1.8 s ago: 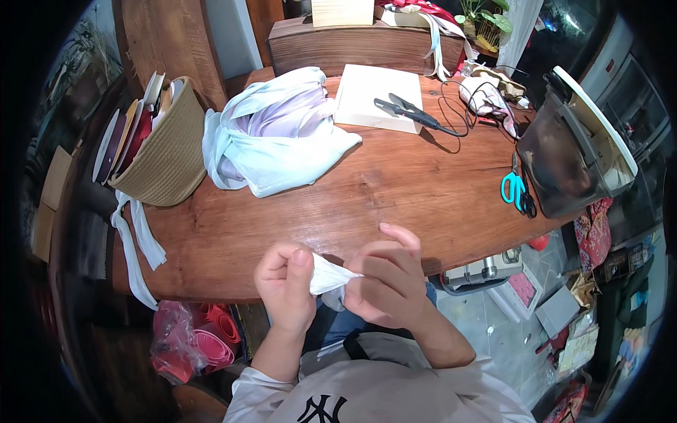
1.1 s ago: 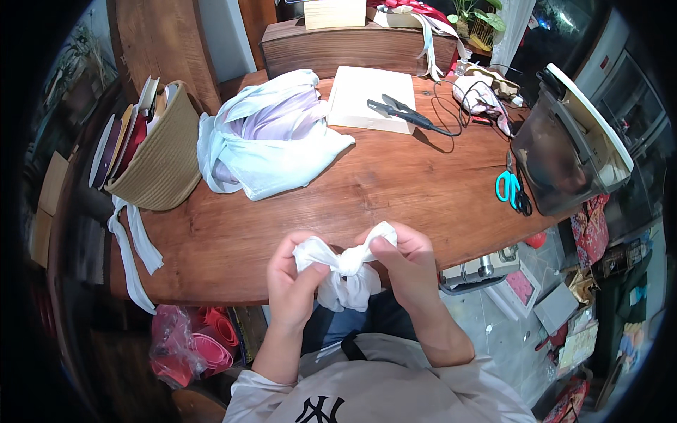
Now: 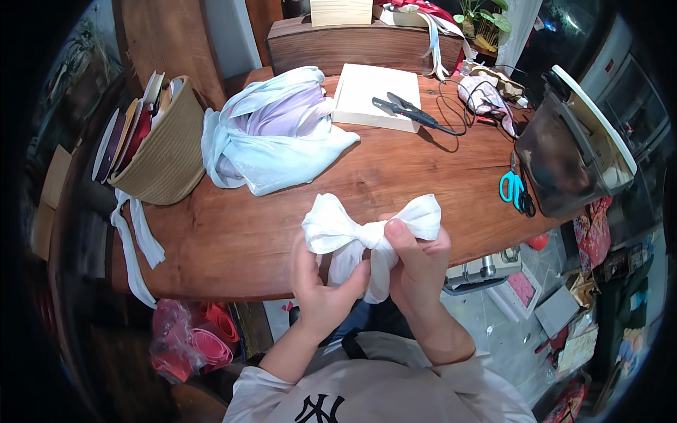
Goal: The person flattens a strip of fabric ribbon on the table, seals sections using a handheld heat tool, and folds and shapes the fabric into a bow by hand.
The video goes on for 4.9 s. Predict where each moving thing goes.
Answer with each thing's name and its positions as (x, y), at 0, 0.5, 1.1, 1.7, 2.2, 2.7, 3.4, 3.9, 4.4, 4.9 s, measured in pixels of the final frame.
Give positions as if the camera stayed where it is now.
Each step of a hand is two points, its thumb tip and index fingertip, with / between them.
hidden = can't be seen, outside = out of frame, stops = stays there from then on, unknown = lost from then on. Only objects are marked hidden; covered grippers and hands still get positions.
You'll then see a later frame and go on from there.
white ribbon bow: (370, 234) (379, 228) (361, 238) (335, 248) (344, 248) (353, 270) (334, 269) (340, 260) (337, 258) (329, 257)
left hand: (361, 263)/(328, 229) (316, 248)/(341, 230) (323, 239)/(318, 222) (293, 218)/(299, 212) (306, 225)/(291, 217) (367, 273)/(349, 245) (303, 260)/(284, 216) (292, 238)/(308, 225) (294, 234)/(296, 232) (284, 243)/(283, 242)
right hand: (391, 223)/(388, 216) (407, 204)/(383, 210) (384, 214)/(370, 215) (377, 243)/(383, 189) (398, 234)/(395, 196) (374, 239)/(380, 223) (380, 245)/(383, 226) (375, 237)/(393, 211) (370, 238)/(377, 213) (369, 232)/(366, 223)

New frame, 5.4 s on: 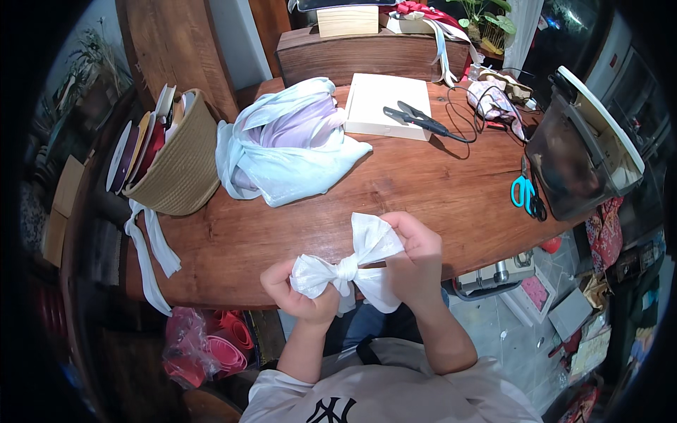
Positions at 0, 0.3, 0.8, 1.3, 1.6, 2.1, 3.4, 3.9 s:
white ribbon bow: (347, 269) (359, 262) (349, 267) (342, 271) (331, 276) (343, 286) (346, 281) (357, 261)
left hand: (313, 258)/(300, 263) (334, 250)/(322, 230) (306, 251)/(307, 248) (281, 245)/(332, 254) (266, 252)/(322, 257) (280, 263)/(335, 273) (312, 241)/(340, 257) (290, 258)/(314, 257)
right hand: (379, 233)/(374, 226) (378, 232)/(371, 225) (386, 238)/(382, 231) (380, 237)/(376, 232) (373, 275)/(379, 231) (362, 294)/(364, 284) (380, 253)/(384, 226) (397, 237)/(398, 212)

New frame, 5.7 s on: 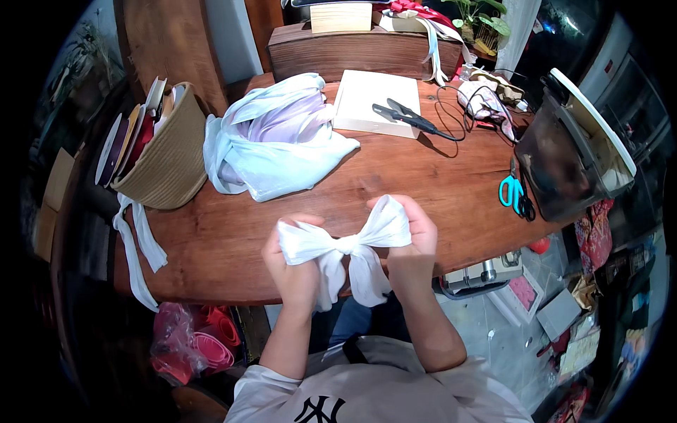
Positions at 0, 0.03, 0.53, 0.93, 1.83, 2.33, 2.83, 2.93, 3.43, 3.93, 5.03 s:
white ribbon bow: (347, 245) (349, 250) (347, 247) (344, 238) (402, 210) (419, 219) (394, 225) (391, 236) (377, 253) (355, 253) (341, 255)
left hand: (294, 217)/(313, 227) (297, 218)/(318, 228) (284, 225)/(295, 233) (271, 209)/(287, 221) (341, 194)/(343, 167) (367, 190)/(346, 143) (357, 223)/(356, 204) (360, 232)/(359, 213) (355, 253)/(358, 234) (365, 261)/(354, 221) (355, 262)/(350, 240)
right hand: (384, 211)/(375, 204) (380, 212)/(371, 206) (397, 210)/(397, 205) (403, 201)/(397, 191) (470, 147)/(462, 124) (452, 230)/(445, 162) (428, 230)/(437, 192) (428, 235)/(430, 188) (375, 213)/(380, 213) (350, 220)/(351, 221) (364, 265)/(363, 228)

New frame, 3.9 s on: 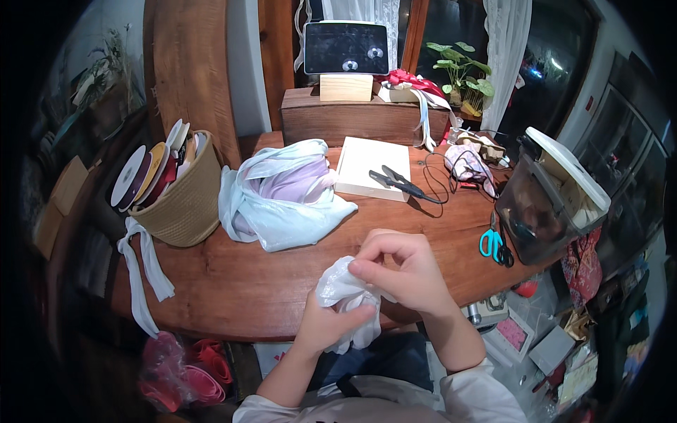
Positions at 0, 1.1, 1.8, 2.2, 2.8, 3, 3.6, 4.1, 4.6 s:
white ribbon bow: (358, 294) (344, 297) (349, 288) (353, 280) (364, 279) (356, 282) (360, 287) (352, 293) (353, 287)
left hand: (364, 301)/(356, 270) (355, 303)/(351, 286) (350, 299)/(342, 287) (338, 296)/(331, 279) (332, 285)/(328, 258) (320, 271)/(323, 259) (325, 273)/(329, 266) (318, 274)/(315, 271) (320, 271)/(317, 263)
right hand: (356, 269)/(356, 269) (363, 304)/(362, 276) (378, 275)/(376, 276) (371, 289)/(365, 258) (376, 280)/(371, 261) (389, 288)/(380, 251) (383, 259)/(374, 245) (376, 271)/(372, 262) (377, 263)/(380, 252)

